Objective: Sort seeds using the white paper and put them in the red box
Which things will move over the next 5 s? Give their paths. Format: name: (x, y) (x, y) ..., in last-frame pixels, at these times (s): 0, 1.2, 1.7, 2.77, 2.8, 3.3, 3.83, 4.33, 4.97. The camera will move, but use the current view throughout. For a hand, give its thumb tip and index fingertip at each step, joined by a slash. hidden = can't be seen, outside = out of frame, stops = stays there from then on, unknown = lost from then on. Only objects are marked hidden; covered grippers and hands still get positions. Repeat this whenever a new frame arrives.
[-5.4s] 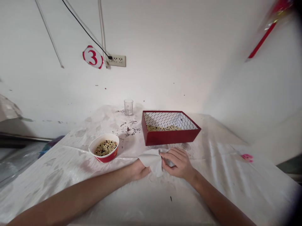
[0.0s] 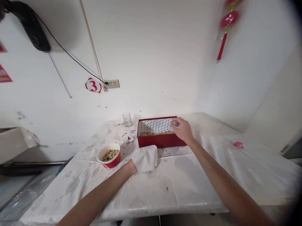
right hand: (172, 124)/(171, 124) (147, 126)/(150, 131) (158, 153)/(155, 152) (158, 156)/(155, 155) (158, 156)/(155, 155) (158, 156)/(155, 155) (158, 156)/(154, 153) (159, 158)/(157, 156) (157, 158)/(155, 157)

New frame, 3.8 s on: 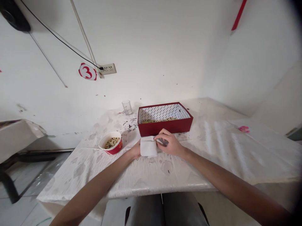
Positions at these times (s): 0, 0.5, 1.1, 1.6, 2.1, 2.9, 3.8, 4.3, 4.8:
right hand: (159, 142)/(155, 140) (159, 144)/(157, 142) (158, 145)/(156, 143) (153, 134)/(153, 136) (120, 128)/(117, 129) (155, 129)/(154, 128) (152, 127)/(154, 125) (152, 110)/(148, 110) (161, 130)/(159, 130)

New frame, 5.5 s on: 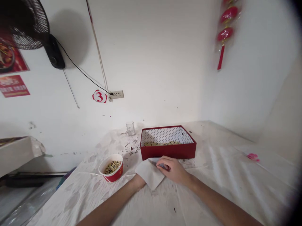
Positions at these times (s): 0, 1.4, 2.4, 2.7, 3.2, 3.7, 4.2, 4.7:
left hand: (156, 168)/(158, 166) (152, 163)/(155, 164) (155, 165)/(158, 163) (155, 166)/(158, 164) (157, 167)/(158, 165) (157, 166)/(159, 165) (153, 168)/(155, 168) unknown
right hand: (159, 167)/(157, 167) (160, 169)/(154, 166) (162, 166)/(158, 162) (162, 167)/(157, 161) (162, 167)/(157, 162) (161, 166)/(158, 164) stops

